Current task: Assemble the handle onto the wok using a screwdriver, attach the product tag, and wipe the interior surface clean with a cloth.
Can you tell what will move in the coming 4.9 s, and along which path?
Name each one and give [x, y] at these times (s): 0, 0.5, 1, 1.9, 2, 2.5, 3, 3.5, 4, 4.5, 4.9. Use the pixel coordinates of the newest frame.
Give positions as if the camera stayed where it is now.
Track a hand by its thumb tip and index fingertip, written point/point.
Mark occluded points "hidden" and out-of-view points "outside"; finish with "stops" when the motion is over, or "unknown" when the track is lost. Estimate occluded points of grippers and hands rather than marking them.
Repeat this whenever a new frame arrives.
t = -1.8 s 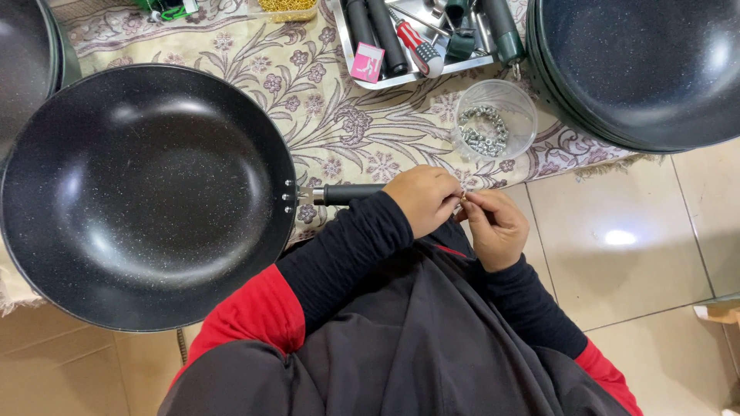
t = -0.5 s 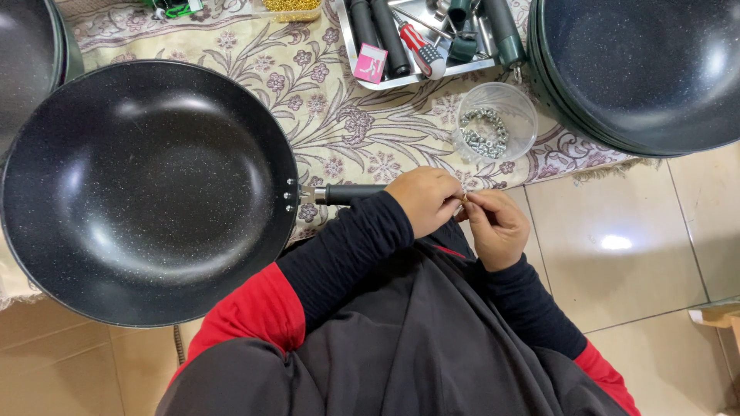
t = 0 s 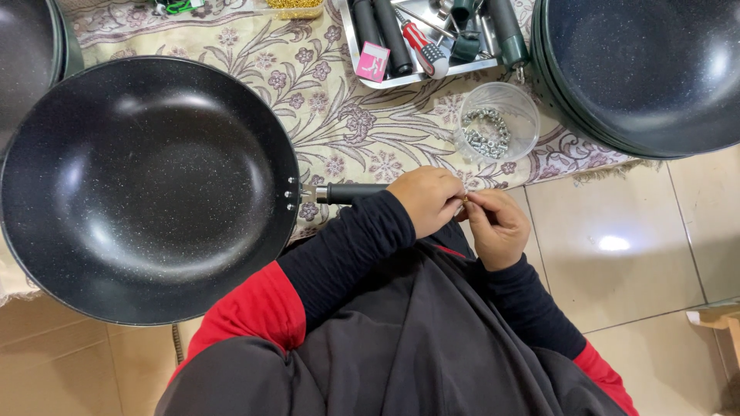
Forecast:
left hand: [461, 201]/[459, 197] [461, 201]/[459, 198] [462, 201]/[461, 196] [465, 221]/[466, 213] [466, 224]/[468, 217] [463, 203]/[460, 197] [464, 200]/[461, 196] [462, 193]/[462, 191] stops
right hand: [466, 200]/[469, 193] [466, 201]/[469, 194] [464, 198]/[468, 192] [476, 207]/[479, 200] [481, 205]/[485, 199] [475, 209]/[481, 201] [471, 203]/[475, 200] [478, 192]/[479, 191] [477, 191]/[478, 188] [468, 190]/[468, 187] [470, 190]/[469, 190]

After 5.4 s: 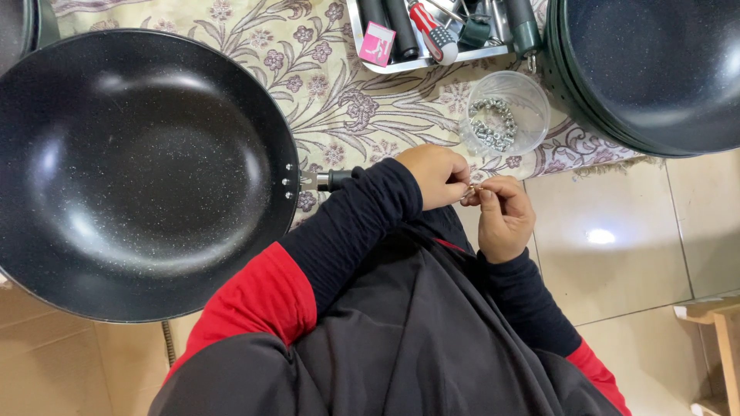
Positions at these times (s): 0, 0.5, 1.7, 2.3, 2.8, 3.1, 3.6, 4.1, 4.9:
left hand: [465, 189]/[461, 190] [465, 188]/[461, 191] [462, 189]/[460, 190] [461, 191]/[461, 189] [460, 194]/[457, 194] [461, 197]/[460, 195] [461, 201]/[459, 199] stops
right hand: [487, 187]/[483, 187] [473, 189]/[476, 189] [471, 187]/[476, 185] [468, 187]/[473, 185] [468, 192]/[471, 191] [469, 194]/[470, 194] [469, 196]/[470, 197] [467, 202]/[470, 201] [476, 200]/[471, 201]

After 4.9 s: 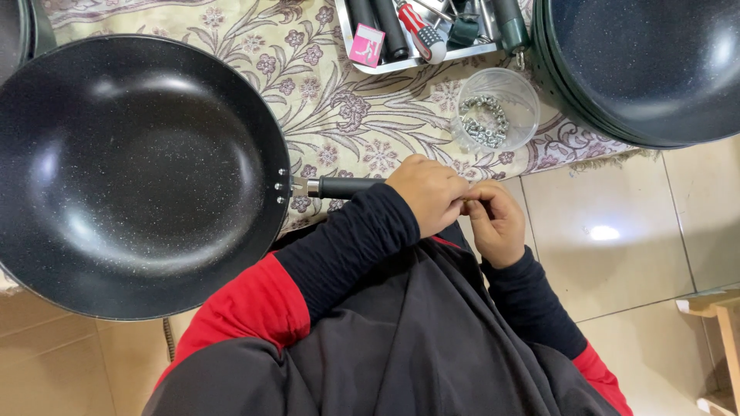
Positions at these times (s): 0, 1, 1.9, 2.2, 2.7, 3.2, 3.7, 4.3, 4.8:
left hand: [461, 200]/[456, 198] [461, 203]/[456, 200] [461, 195]/[456, 192] [460, 199]/[453, 195] [461, 204]/[452, 199] [459, 199]/[450, 196] [452, 193]/[449, 192] [436, 200]/[447, 176] [437, 200]/[449, 179]
right hand: [470, 197]/[465, 198] [472, 200]/[468, 198] [466, 200]/[468, 197] [467, 198]/[465, 197] [466, 202]/[465, 200] [459, 207]/[464, 195] [467, 202]/[467, 199] [473, 196]/[471, 191] [447, 207]/[457, 168]

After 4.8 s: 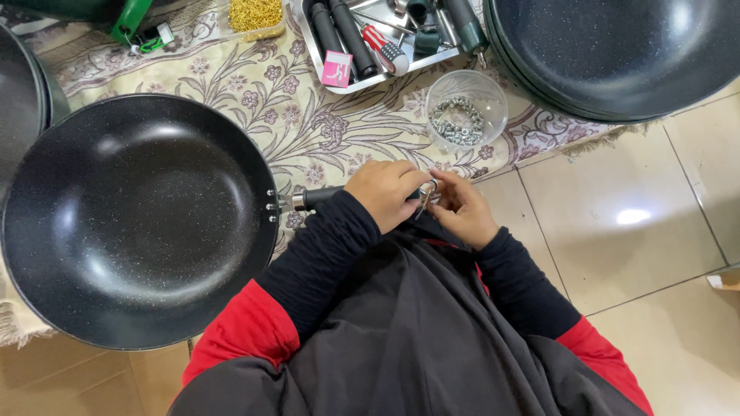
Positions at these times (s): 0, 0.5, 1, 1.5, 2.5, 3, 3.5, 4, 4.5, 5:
black speckled wok with dark handle: [140, 221] [138, 224] [133, 224] [151, 222] [267, 167] [203, 189] [203, 189] [203, 189] [203, 189] [220, 187]
white and green patterned cloth: hidden hidden hidden hidden [54, 261] [54, 261] [50, 256] [90, 249] [25, 264] [164, 154]
left hand: [417, 200]/[424, 178] [413, 190]/[419, 163] [359, 209]/[361, 170] [280, 280]/[263, 243] [215, 289]/[217, 298] [159, 299]/[146, 290] [109, 250]/[29, 238] [119, 257]/[105, 244] [48, 281]/outside [159, 229]/[130, 212]
right hand: [433, 206]/[436, 167] [433, 206]/[437, 185] [419, 188]/[415, 174] [359, 199]/[340, 174] [446, 165]/[443, 128] [288, 247]/[258, 217] [132, 252]/[100, 238] [117, 241]/[62, 237] [99, 230]/[48, 221] [194, 191]/[169, 146]

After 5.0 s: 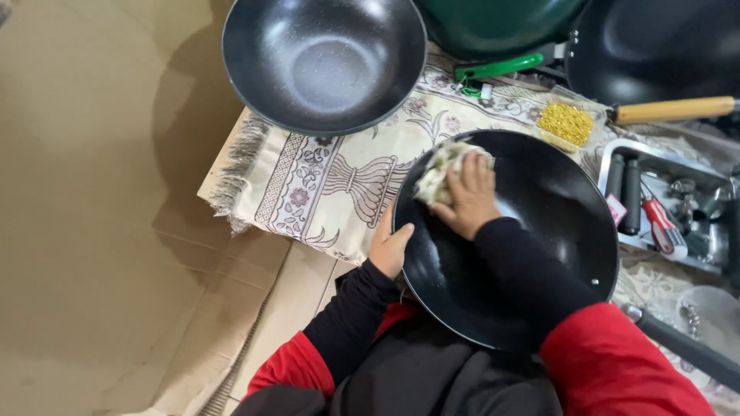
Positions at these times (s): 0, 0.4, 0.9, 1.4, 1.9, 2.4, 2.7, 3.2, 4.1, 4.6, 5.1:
white and green patterned cloth: [449, 173] [438, 274] [479, 189] [425, 265] [486, 195] [463, 141] [537, 179] [444, 273] [532, 166] [459, 266] [446, 167]
left hand: [411, 223]/[397, 194] [392, 221]/[388, 199] [398, 220]/[391, 194] [398, 221]/[390, 192] [399, 225]/[389, 190] [404, 227]/[396, 187] [405, 223]/[395, 183] [390, 221]/[381, 194] [400, 237]/[385, 191] stops
right hand: [433, 208]/[448, 168] [448, 310]/[432, 273] [469, 220]/[475, 181] [428, 298]/[415, 271] [482, 224]/[482, 186] [452, 165]/[451, 133] [535, 202]/[532, 172] [446, 305]/[433, 274] [513, 189]/[513, 156] [465, 300]/[454, 260] [443, 198]/[442, 160]

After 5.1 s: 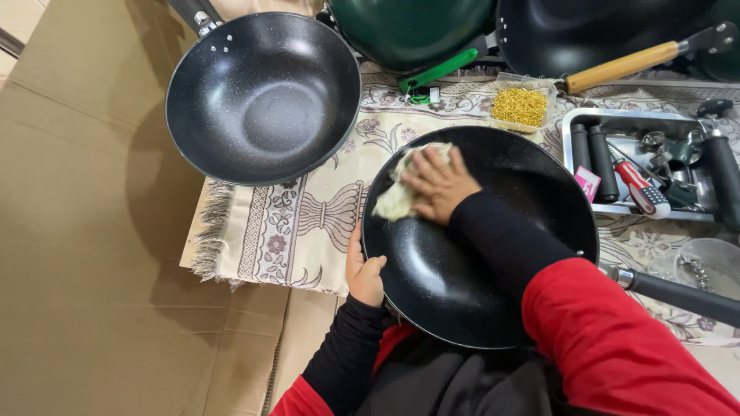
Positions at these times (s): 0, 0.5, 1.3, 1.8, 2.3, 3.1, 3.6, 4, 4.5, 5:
black speckled wok with dark handle: [480, 237] [475, 236] [474, 241] [466, 236] [461, 231] [471, 235] stops
white and green patterned cloth: [408, 180] [500, 223] [399, 190] [495, 189] [458, 266] [487, 227] [414, 197] [401, 178] [497, 168] [490, 250]
left hand: [378, 261]/[355, 222] [377, 260]/[355, 224] [383, 255]/[358, 224] [372, 245]/[356, 222] [364, 243]/[349, 224] [375, 230]/[361, 195] [370, 231]/[357, 195] [368, 239]/[358, 199] [364, 235]/[355, 198] [367, 233]/[355, 198]
right hand: [415, 210]/[404, 174] [512, 250]/[496, 215] [393, 222]/[391, 187] [499, 219]/[494, 184] [465, 303]/[456, 260] [491, 260]/[482, 221] [415, 232]/[411, 192] [401, 211]/[391, 173] [501, 198]/[490, 163] [497, 287]/[488, 243]

